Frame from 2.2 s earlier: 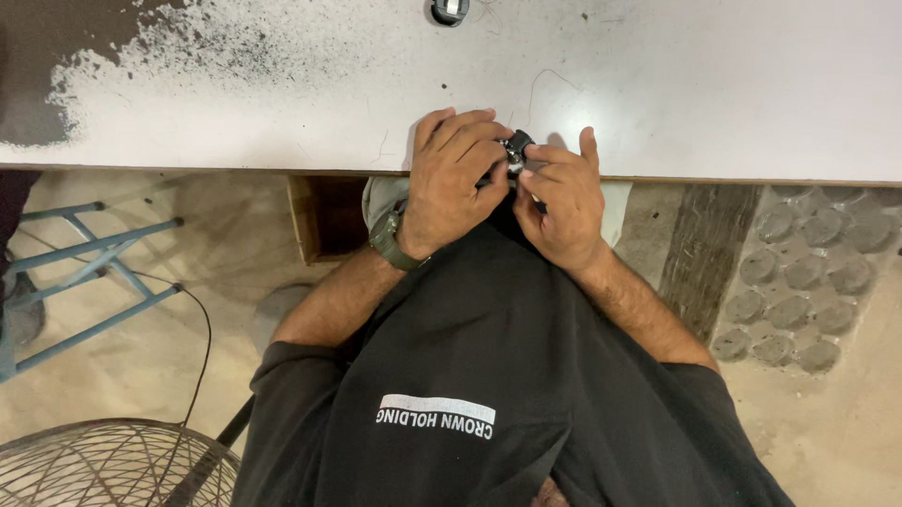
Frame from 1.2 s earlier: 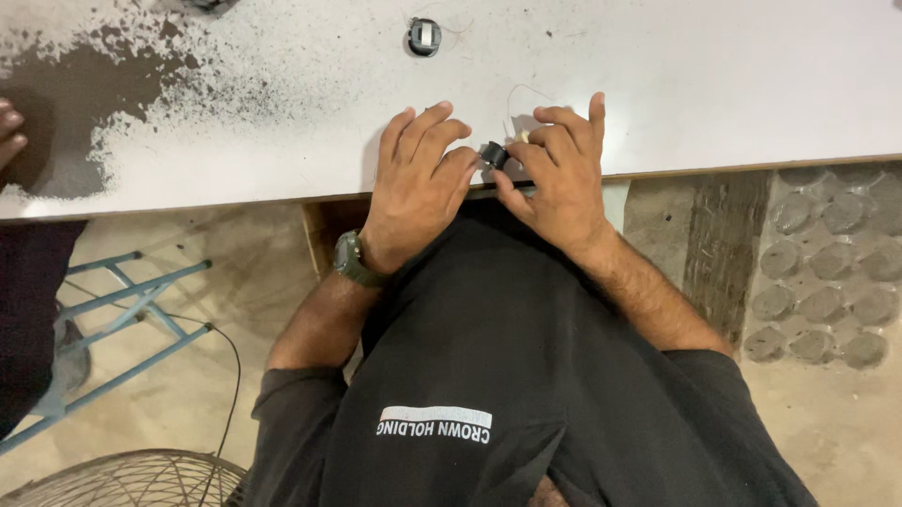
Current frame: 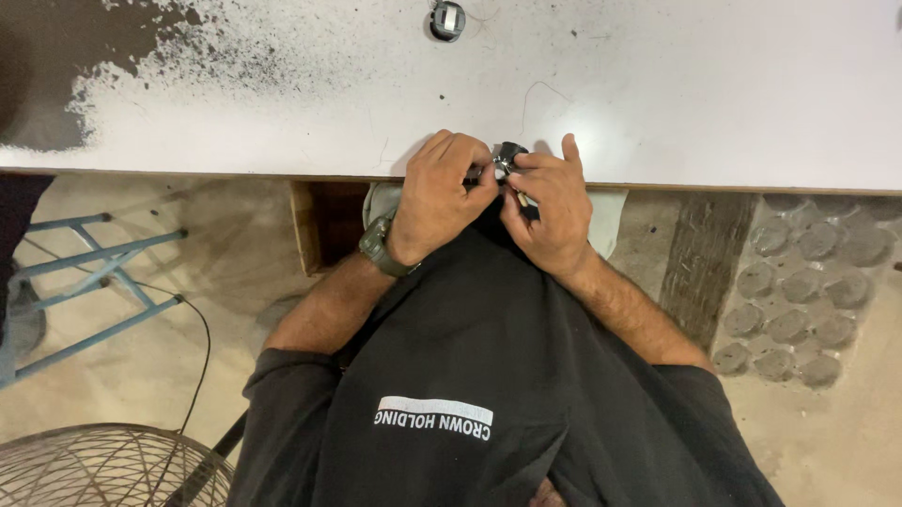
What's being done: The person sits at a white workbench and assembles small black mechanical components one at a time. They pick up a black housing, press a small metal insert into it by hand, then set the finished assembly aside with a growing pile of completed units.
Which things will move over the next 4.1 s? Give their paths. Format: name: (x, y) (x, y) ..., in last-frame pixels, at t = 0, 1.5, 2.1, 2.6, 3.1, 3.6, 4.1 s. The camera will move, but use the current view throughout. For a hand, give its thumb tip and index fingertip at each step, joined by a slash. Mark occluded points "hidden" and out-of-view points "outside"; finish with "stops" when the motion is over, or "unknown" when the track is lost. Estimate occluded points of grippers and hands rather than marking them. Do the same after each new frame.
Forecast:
small black coil bobbin: (509, 158) (581, 64) stops
small black coil bobbin: (447, 20) (485, 142) (487, 139) (501, 142) (506, 152) stops
small blade with taped handle: (523, 194) (519, 128) (528, 116) (529, 118) (519, 187) stops
left hand: (489, 169)/(481, 162) (487, 169)/(488, 108) (472, 158)/(482, 128) (456, 165)/(461, 147) (484, 166)/(484, 153) (488, 168)/(490, 154) (496, 167)/(498, 158)
right hand: (511, 186)/(515, 181) (498, 163)/(505, 141) (492, 167)/(513, 134) (495, 163)/(516, 131) (516, 189)/(524, 177) (515, 180)/(519, 173) (516, 181)/(519, 173)

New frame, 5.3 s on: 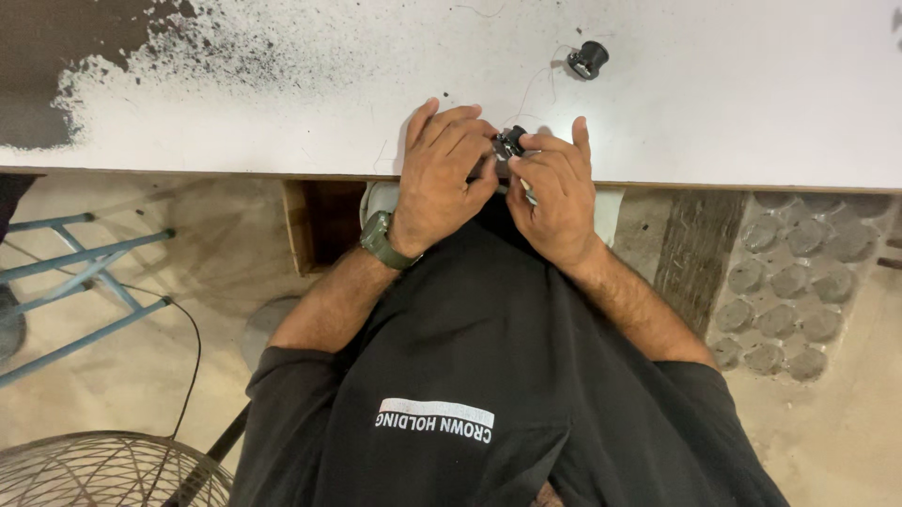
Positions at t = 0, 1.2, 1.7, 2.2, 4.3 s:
small black coil bobbin: (512, 142) (507, 161) (506, 160) (507, 164) outside
small blade with taped handle: (521, 180) (540, 140) (539, 140) (540, 140) (775, 31)
left hand: (488, 158)/(488, 150) (490, 180)/(498, 172) (486, 176)/(492, 166) (489, 164)/(489, 156) outside
right hand: (519, 170)/(516, 166) (509, 177)/(528, 157) (508, 178)/(527, 158) (510, 180)/(526, 156) (767, 34)/(773, 37)

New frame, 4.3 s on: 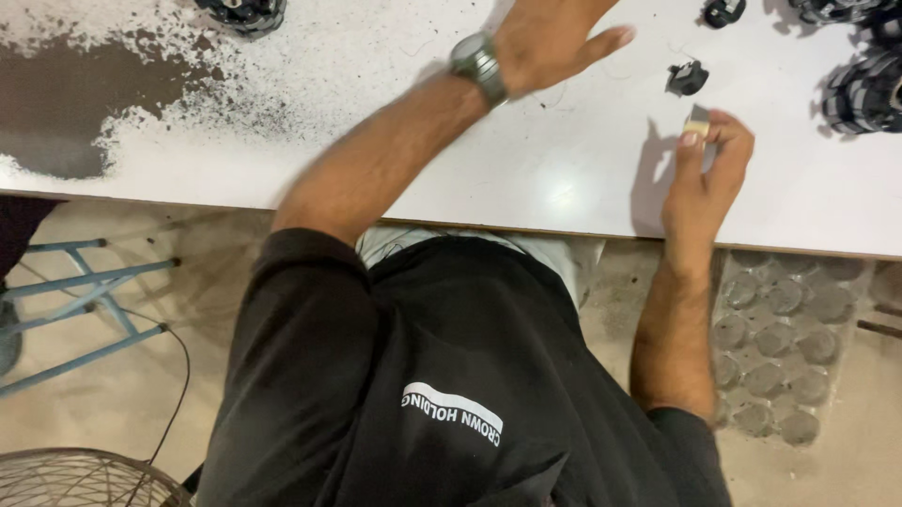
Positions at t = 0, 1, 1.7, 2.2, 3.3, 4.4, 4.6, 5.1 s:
small blade with taped handle: (696, 124) (456, 217) (541, 188) (534, 209) (514, 217) (513, 215) (511, 218) (522, 218)
black stator with metal hub: (242, 7) (242, 7) (295, 96) (479, 199) stops
right hand: (690, 126)/(696, 129) (457, 226)/(464, 220) (539, 199)/(556, 189) (533, 217)/(548, 207) (508, 216)/(517, 205) (505, 212)/(512, 204) (503, 212)/(508, 204) (513, 212)/(520, 203)

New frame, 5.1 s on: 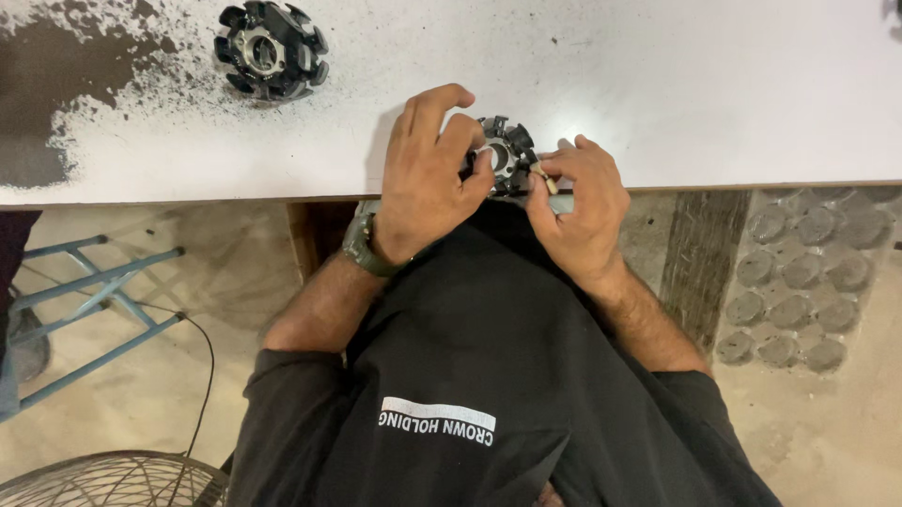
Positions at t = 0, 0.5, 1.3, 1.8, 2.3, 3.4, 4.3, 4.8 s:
small blade with taped handle: (545, 179) (536, 169) (535, 186) (525, 184) (517, 172) (546, 162) (528, 168) (520, 171)
black stator with metal hub: (498, 156) (492, 163) (498, 169) (497, 169) (503, 165) (663, 39) stops
black stator with metal hub: (266, 52) (266, 52) (266, 52) (266, 52) (266, 52) (492, 152) stops
left hand: (485, 157)/(475, 142) (488, 157)/(489, 135) (490, 155)/(497, 133) (481, 167)/(483, 153) (467, 162)/(465, 146) (503, 161)/(499, 138) (495, 153)/(489, 147) (484, 155)/(477, 150)
right hand: (534, 172)/(543, 162) (529, 164)/(540, 157) (524, 178)/(531, 169) (514, 180)/(521, 172) (520, 170)/(522, 160) (541, 167)/(556, 155) (518, 166)/(524, 155) (511, 167)/(515, 156)

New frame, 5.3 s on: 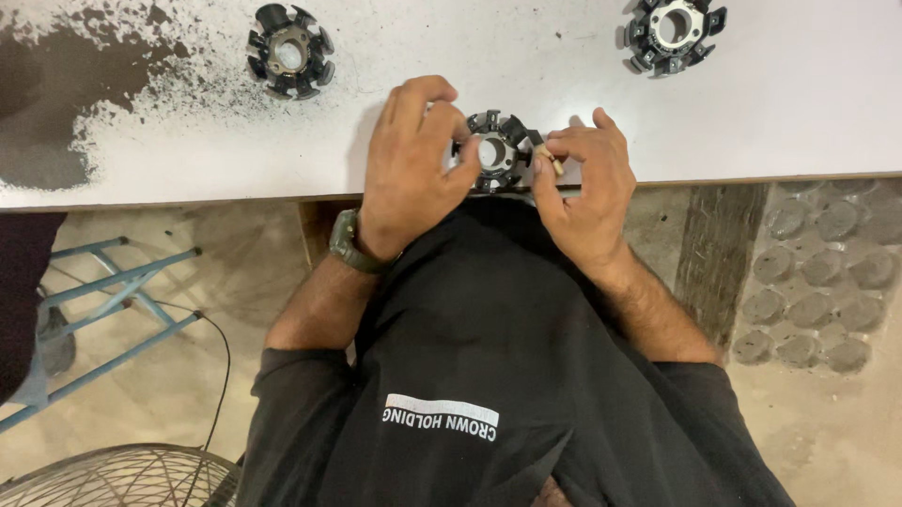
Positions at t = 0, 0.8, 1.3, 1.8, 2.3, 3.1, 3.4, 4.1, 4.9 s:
small blade with taped handle: (547, 155) (543, 155) (542, 150) (541, 158) (527, 161) (546, 165) (614, 119) (529, 146) (494, 163)
black stator with metal hub: (490, 151) (497, 147) (499, 147) (506, 152) (504, 152) (522, 143) (587, 113) (648, 35) (648, 35)
black stator with metal hub: (289, 54) (289, 54) (289, 54) (289, 54) (289, 54) (289, 54) (287, 48) (457, 148) (457, 144)
left hand: (471, 145)/(457, 134) (480, 132)/(484, 111) (487, 133)/(492, 114) (494, 136)/(502, 120) (480, 147)/(485, 131) (445, 141)/(445, 128) (330, 51)/outside (470, 157)/(459, 134) (452, 154)/(451, 144)
right hand: (539, 158)/(550, 149) (531, 150)/(539, 142) (531, 149)/(539, 141) (530, 154)/(537, 144) (519, 161)/(522, 148) (535, 148)/(533, 140) (603, 114)/(610, 106) (533, 156)/(544, 139) (487, 161)/(485, 145)

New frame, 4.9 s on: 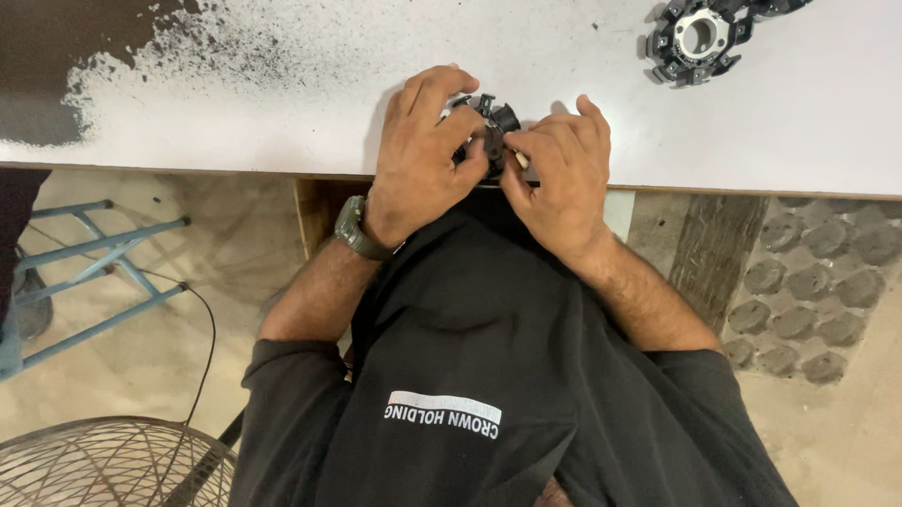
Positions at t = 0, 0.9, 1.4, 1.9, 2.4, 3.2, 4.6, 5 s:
small blade with taped handle: (519, 158) (521, 158) (519, 155) (529, 161) (522, 160) (535, 148) (524, 155) (519, 162)
left hand: (476, 145)/(476, 133) (477, 137)/(471, 133) (485, 151)/(480, 142) (484, 138)/(476, 137) (478, 138)/(471, 134) (462, 139)/(447, 124) (476, 134)/(480, 116) (467, 143)/(468, 129)
right hand: (511, 155)/(512, 138) (514, 156)/(516, 140) (515, 153)/(514, 140) (517, 158)/(526, 144) (511, 157)/(517, 145) (524, 144)/(531, 133) (512, 153)/(516, 140) (508, 152)/(511, 144)

